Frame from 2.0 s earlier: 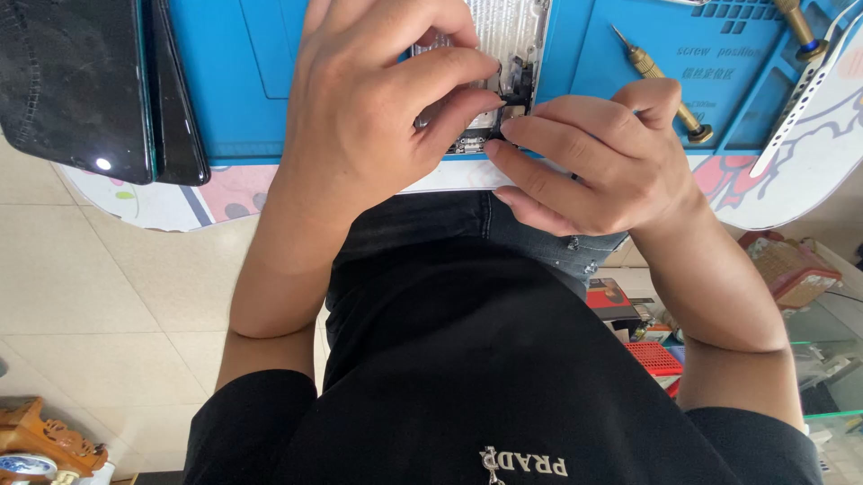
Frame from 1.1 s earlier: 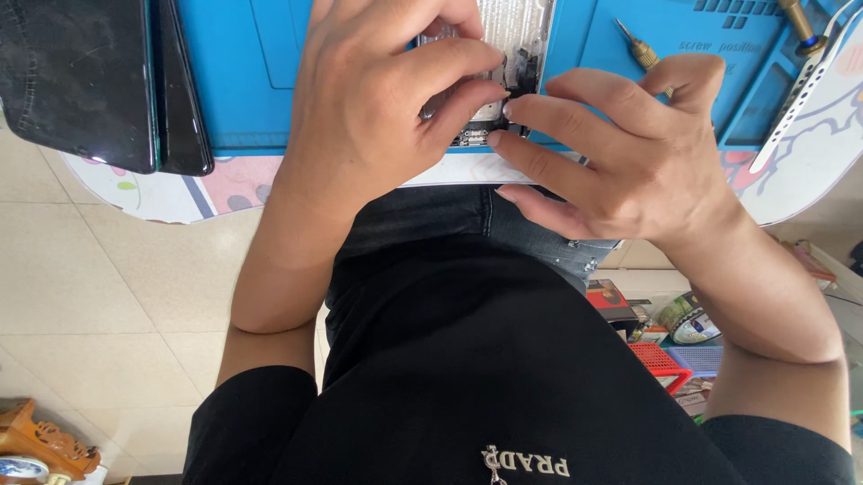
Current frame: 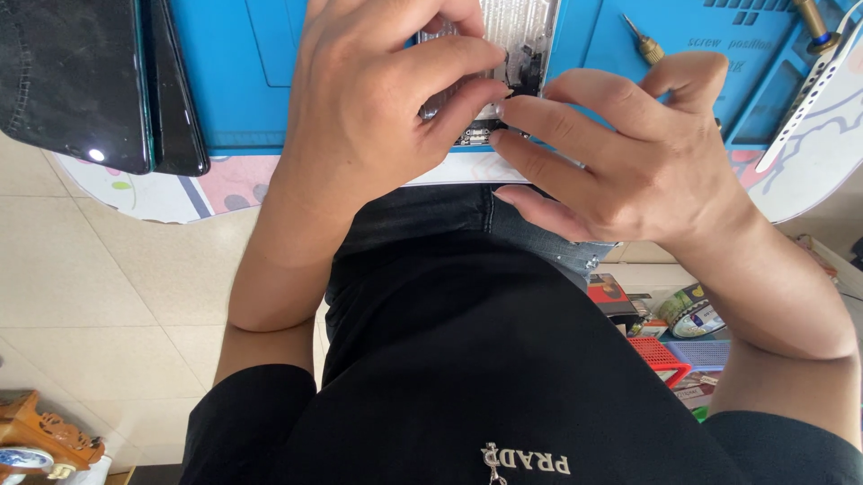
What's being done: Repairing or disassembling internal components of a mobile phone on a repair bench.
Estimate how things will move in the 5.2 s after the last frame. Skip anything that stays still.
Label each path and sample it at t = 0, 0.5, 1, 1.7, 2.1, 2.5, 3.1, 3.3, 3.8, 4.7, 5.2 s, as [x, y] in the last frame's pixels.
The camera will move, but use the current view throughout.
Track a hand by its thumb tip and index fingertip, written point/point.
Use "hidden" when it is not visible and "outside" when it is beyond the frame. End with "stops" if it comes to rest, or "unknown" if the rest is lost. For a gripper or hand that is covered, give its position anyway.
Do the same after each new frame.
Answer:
right hand: [515, 182]/[520, 138] [519, 183]/[511, 138] [517, 183]/[512, 134] [513, 181]/[513, 139] [511, 176]/[511, 130] [508, 180]/[509, 132] [512, 173]/[519, 135] [512, 175]/[518, 138] [518, 180]/[518, 138] [528, 183]/[511, 141] [521, 186]/[502, 147]

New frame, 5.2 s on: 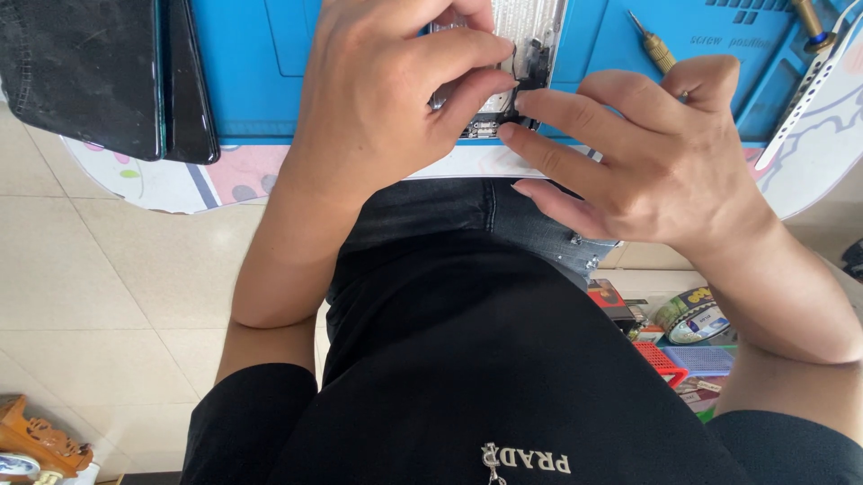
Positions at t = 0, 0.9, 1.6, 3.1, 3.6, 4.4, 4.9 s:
thin black antenna cable: hidden hidden hidden hidden hidden [494, 189] [512, 209]
left hand: [495, 87]/[488, 66] [490, 87]/[484, 68] [490, 87]/[488, 68] [488, 100]/[485, 68] [487, 95]/[501, 49] [482, 146]/[505, 164] [522, 190]/[532, 204]
right hand: [533, 172]/[517, 133] [524, 179]/[516, 125] [525, 180]/[518, 130] [532, 187]/[526, 136] [541, 187]/[527, 138] [590, 166]/[598, 106] [540, 156]/[542, 155]

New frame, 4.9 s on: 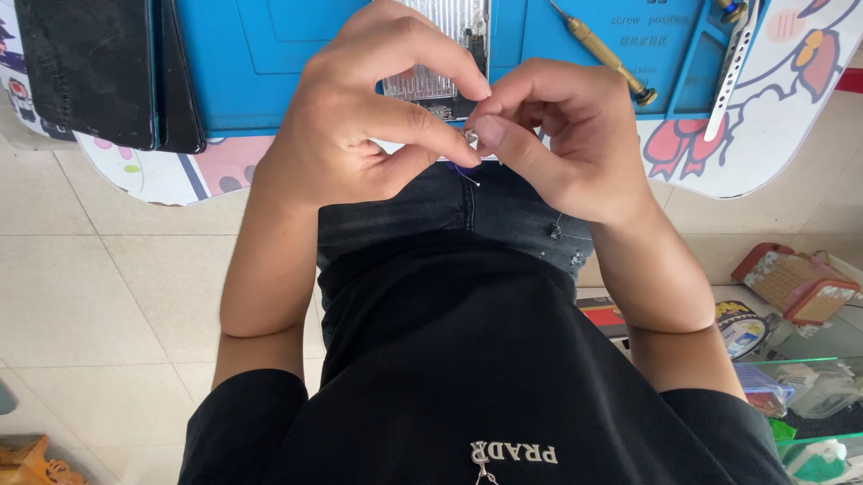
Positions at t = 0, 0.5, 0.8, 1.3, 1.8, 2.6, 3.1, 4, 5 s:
thin black antenna cable: [464, 172] [462, 69] [464, 63] [463, 65] [453, 96] stops
left hand: [468, 152]/[471, 156] [454, 87]/[449, 56] [434, 74]/[441, 39] [430, 64]/[432, 40] [433, 65]/[429, 43] [437, 67]/[441, 35] [434, 70]/[438, 45] [452, 67]/[441, 45] [443, 85]/[437, 47]
right hand: [486, 126]/[490, 127] [479, 48]/[493, 63] [485, 34]/[495, 52] [482, 29]/[489, 43] [513, 100]/[497, 87] [501, 125]/[470, 105] [490, 127]/[470, 106] [485, 127]/[471, 108] [523, 121]/[510, 82]

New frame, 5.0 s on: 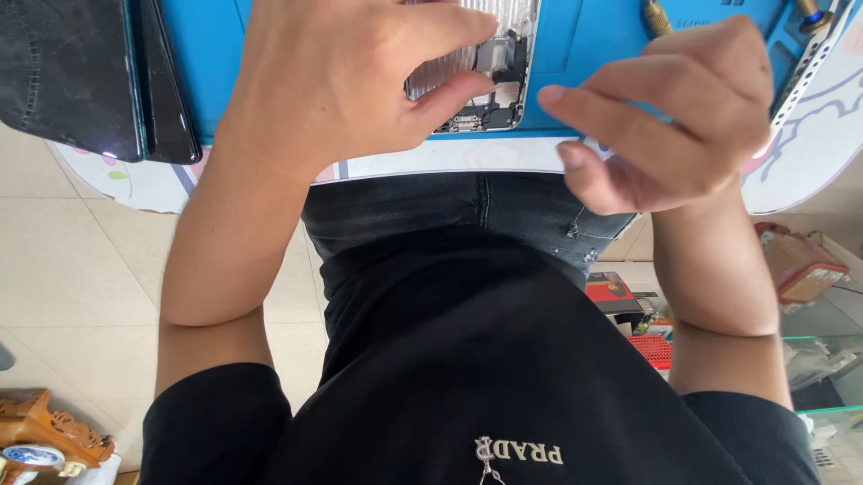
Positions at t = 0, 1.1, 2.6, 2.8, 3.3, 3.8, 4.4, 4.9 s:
small metal bracket: hidden outside hidden [501, 184] [468, 133] [460, 115] [460, 126] [469, 126]
left hand: [465, 85]/[463, 41] outside [513, 227]/[490, 211] [494, 204]/[473, 192] [455, 149]/[435, 144] [403, 151]/[443, 118] [416, 150]/[442, 121] [417, 150]/[443, 114]
right hand: [558, 139]/[549, 93] [518, 160]/[513, 147] [490, 195]/[526, 182] [507, 189]/[520, 180] [484, 132]/[486, 120] [474, 118]/[484, 118] [476, 129]/[487, 126] [494, 149]/[501, 137]

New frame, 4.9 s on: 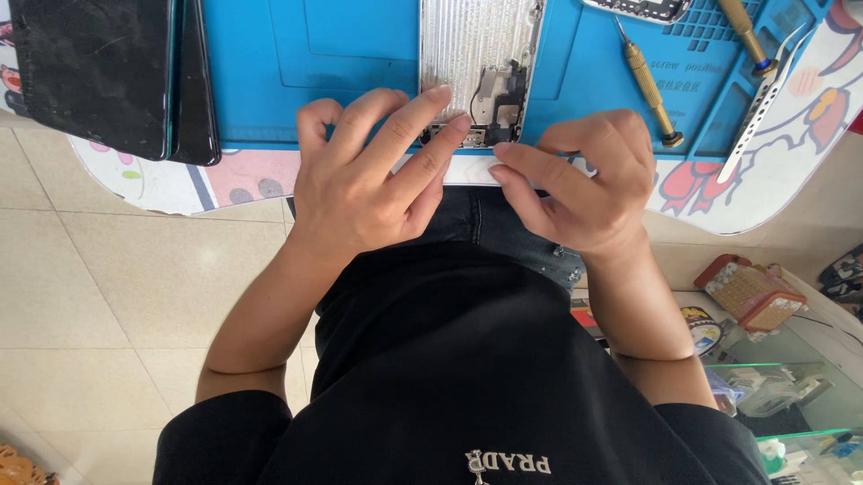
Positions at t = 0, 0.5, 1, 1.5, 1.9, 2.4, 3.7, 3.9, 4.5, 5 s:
brass precision screwdriver: [647, 85] [647, 85] [647, 85] [647, 85] [647, 85] [647, 85] [633, 90] [635, 90] [648, 87] outside
left hand: [430, 156]/[457, 122] [428, 153]/[461, 120] [427, 152]/[462, 120] [428, 149]/[464, 117] [437, 145]/[473, 112] [442, 139]/[476, 112] [443, 182]/[475, 137] [437, 191]/[475, 142] [381, 73]/[404, 2] outside
right hand: [498, 157]/[508, 144] [491, 159]/[487, 144] [488, 179]/[497, 156] [485, 188]/[503, 150] [482, 189]/[493, 140] [470, 185]/[493, 135] [645, 121]/[663, 98] [661, 121]/[667, 93] [673, 105]/[674, 91] outside

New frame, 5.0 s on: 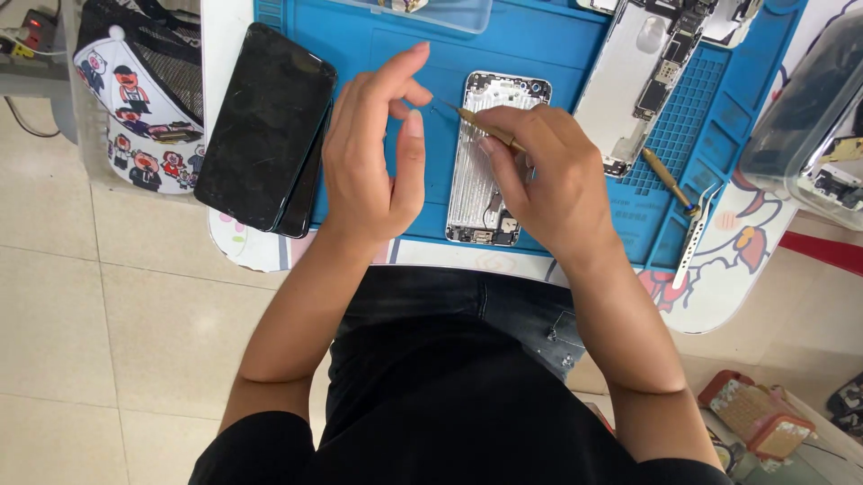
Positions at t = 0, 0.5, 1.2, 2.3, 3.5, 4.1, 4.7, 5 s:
brass precision screwdriver: [503, 136] [519, 137] [507, 140] [604, 167] [581, 171] [549, 168] stops
left hand: [416, 115]/[419, 61] [411, 136]/[426, 83] [443, 123]/[430, 118] [472, 167]/[451, 154] [472, 149]/[465, 140] stops
right hand: [489, 137]/[484, 121] [504, 134]/[505, 120] [494, 141]/[494, 125] [581, 170]/[600, 157] [567, 174]/[569, 159] [544, 178]/[545, 159] stops

